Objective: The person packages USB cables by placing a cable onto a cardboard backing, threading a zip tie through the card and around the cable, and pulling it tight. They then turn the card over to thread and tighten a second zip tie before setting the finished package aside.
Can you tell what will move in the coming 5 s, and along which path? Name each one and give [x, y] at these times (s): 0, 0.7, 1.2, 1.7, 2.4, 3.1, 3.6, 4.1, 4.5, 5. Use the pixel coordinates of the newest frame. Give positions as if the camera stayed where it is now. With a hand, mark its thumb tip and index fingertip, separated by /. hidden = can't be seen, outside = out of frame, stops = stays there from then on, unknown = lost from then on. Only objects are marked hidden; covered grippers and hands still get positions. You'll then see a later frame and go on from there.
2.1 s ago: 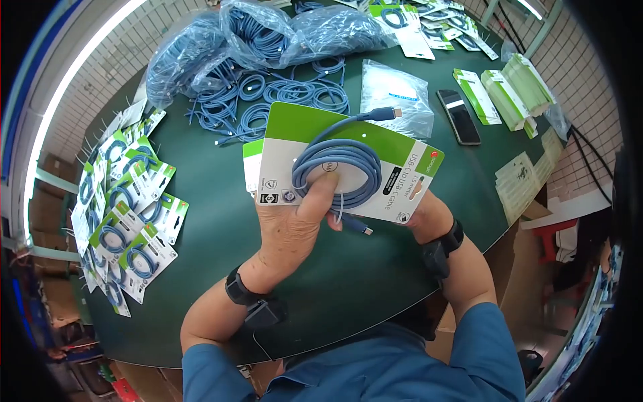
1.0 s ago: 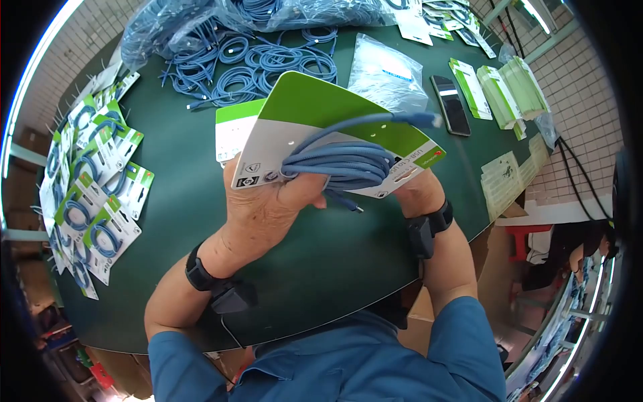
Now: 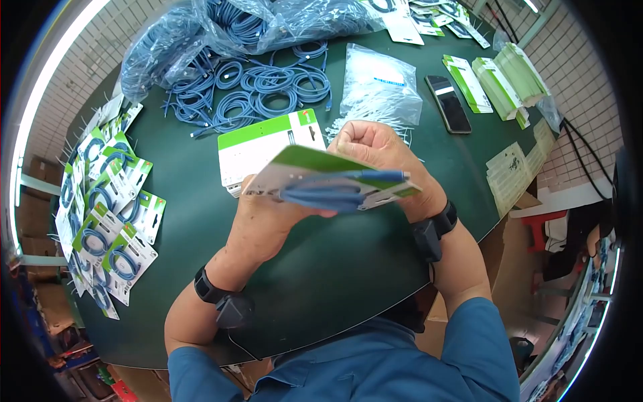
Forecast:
green and white card with coiled blue cable: [330, 181] [307, 178] [299, 171] [305, 203] [299, 210] [300, 202] [308, 198] [320, 214] [324, 217] [333, 224]
left hand: [324, 196]/[324, 171] [305, 190]/[298, 169] [254, 192]/[208, 146] [287, 214]/[287, 174] [287, 217]/[285, 201] [283, 213]/[286, 201] [280, 214]/[284, 203] [291, 229]/[296, 216] [295, 232]/[299, 221] [306, 236]/[310, 227]
right hand: [336, 147]/[335, 153] [351, 141]/[347, 138] [343, 163]/[341, 149] [321, 197]/[315, 180] [317, 200]/[318, 190] [320, 198]/[320, 191] [361, 140]/[364, 132] [353, 150]/[362, 142] [357, 145]/[364, 144] [349, 154]/[351, 159]

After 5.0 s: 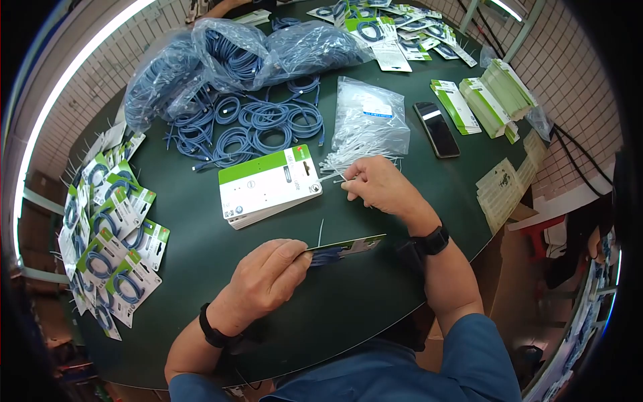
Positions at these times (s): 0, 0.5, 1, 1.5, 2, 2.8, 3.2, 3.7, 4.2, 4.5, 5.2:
green and white card with coiled blue cable: [327, 253] [327, 256] [327, 259] [323, 259] [324, 257] [323, 254] [323, 255] [325, 255] [324, 256] [325, 257] [303, 253]
white zip tie: [347, 182] [354, 187] [337, 202] [329, 199] [328, 195] [314, 217] [311, 218] [314, 237] [317, 256] [317, 253] [291, 225]
left hand: [303, 265]/[305, 257] [303, 266]/[305, 259] [306, 267]/[306, 263] [303, 267]/[304, 261] [303, 265]/[304, 260] [303, 262]/[303, 257] [301, 264]/[305, 257] [300, 267]/[305, 255] [304, 264]/[306, 258] [306, 263]/[306, 261] [283, 249]/[280, 238]
right hand: [341, 187]/[343, 191] [343, 176]/[345, 184] [330, 190]/[334, 196] [323, 189]/[324, 198] [322, 188]/[319, 190] [308, 209]/[309, 210] [306, 220]/[309, 222] [309, 228]/[305, 231] [309, 241]/[301, 238] [309, 243]/[296, 235] [309, 235]/[297, 206]

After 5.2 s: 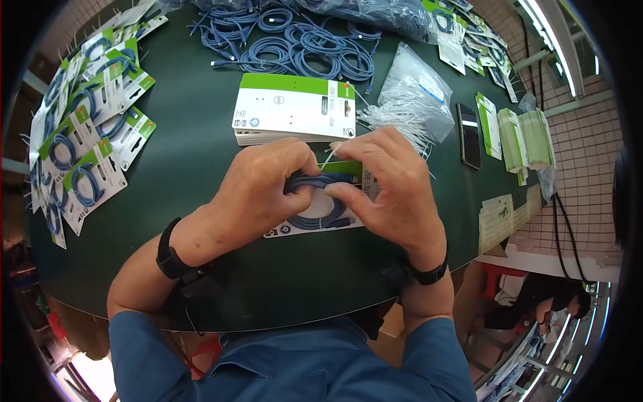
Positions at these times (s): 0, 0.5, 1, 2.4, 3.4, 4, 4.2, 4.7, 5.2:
green and white card with coiled blue cable: [327, 199] [317, 202] [319, 205] [319, 210] [319, 214] [317, 204] [318, 204] [311, 197] [310, 198]
white zip tie: [328, 161] [323, 164] [319, 170] [315, 155] [329, 169] [336, 198] [332, 184] [329, 178] [326, 176]
left hand: [297, 187]/[302, 172] [304, 185]/[305, 170] [303, 190]/[307, 174] [308, 199]/[311, 182] [307, 200]/[312, 179] [298, 185]/[326, 163] [300, 188]/[326, 163] [289, 181]/[322, 152] [289, 179]/[320, 153]
right hand: [343, 181]/[348, 141] [325, 195]/[326, 160] [328, 177]/[329, 166] [319, 153]/[324, 151] [325, 169]/[314, 154] [339, 201]/[319, 186] [332, 208]/[321, 189] [331, 201]/[324, 201] [329, 198]/[327, 198]

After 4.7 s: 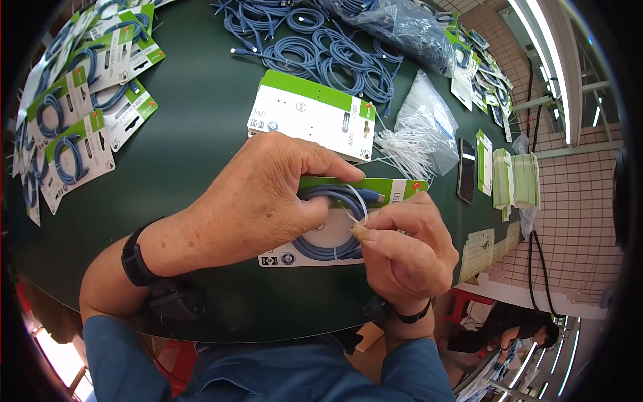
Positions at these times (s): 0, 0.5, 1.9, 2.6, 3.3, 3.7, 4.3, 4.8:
green and white card with coiled blue cable: [337, 222] [335, 222] [351, 220] [351, 229] [346, 244] [344, 244] [357, 147] [345, 164]
white zip tie: [363, 207] [358, 204] [340, 188] [342, 195] [336, 207] [332, 208] [307, 136] hidden
left hand: [315, 202]/[354, 177] [316, 199]/[351, 177] [314, 198]/[361, 169] [315, 209]/[370, 180] [311, 241]/[350, 228] [318, 247]/[346, 233] [330, 161]/[335, 111] [334, 179]/[376, 147]
right hand: [356, 229]/[361, 232] [353, 224]/[361, 228] [396, 167]/[396, 147] [399, 199]/[359, 177] [356, 188]/[361, 192] [353, 193]/[358, 196] [421, 164]/[401, 149] [354, 191]/[338, 163]

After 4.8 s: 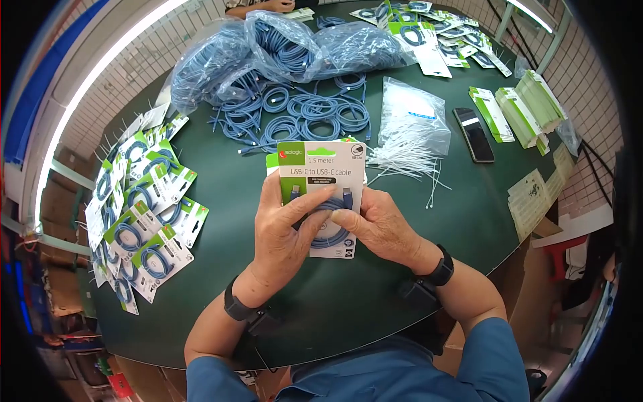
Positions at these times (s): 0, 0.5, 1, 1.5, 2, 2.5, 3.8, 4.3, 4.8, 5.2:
green and white card with coiled blue cable: [321, 199] [323, 199] [324, 200] [335, 190] [332, 194] [334, 193] [319, 212] [328, 217] [297, 195] [295, 192]
white zip tie: hidden hidden hidden [305, 214] [302, 216] hidden hidden hidden [333, 204] [330, 200]
left hand: [323, 211]/[326, 180] [331, 210]/[335, 192] [329, 212]/[334, 195] [324, 211]/[297, 164] [325, 209]/[306, 171] [331, 207]/[321, 186] [305, 204]/[279, 168] [322, 216]/[317, 198] [282, 206]/[275, 179] [273, 203]/[270, 173]
right hand: [333, 214]/[324, 199] [333, 221]/[324, 199] [332, 224]/[326, 203] [341, 206]/[334, 193] [339, 207]/[334, 195] [340, 203]/[337, 192] [341, 220]/[340, 190] [341, 216]/[344, 198] [381, 177]/[384, 172] [372, 190]/[376, 185]

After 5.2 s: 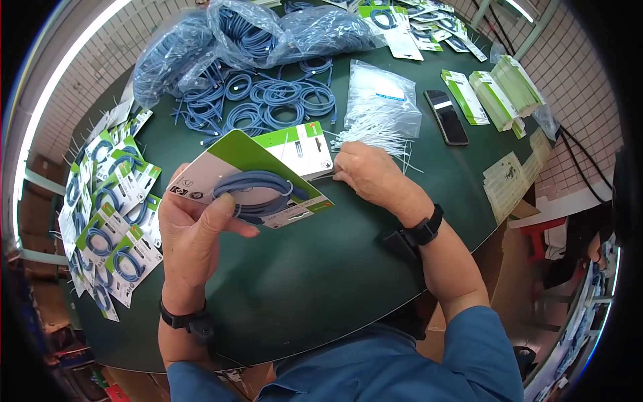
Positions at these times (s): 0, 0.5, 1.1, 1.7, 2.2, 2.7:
green and white card with coiled blue cable: [251, 183] [217, 170] [251, 172] [246, 175] [248, 178] [254, 180]
white zip tie: [289, 189] [241, 120] hidden hidden hidden hidden
white zip tie: [330, 175] [341, 179] [335, 160] [349, 178] [324, 220] [319, 217]
left hand: [228, 196]/[226, 163] [195, 187]/[211, 163] [265, 199]/[252, 176] [263, 203]/[253, 190] [262, 204]/[253, 203] [266, 205]/[257, 203]
right hand: [338, 175]/[342, 170] [348, 182]/[350, 175] [333, 164]/[334, 168] [331, 189]/[334, 175] [308, 224]/[308, 215] [306, 226]/[304, 213]

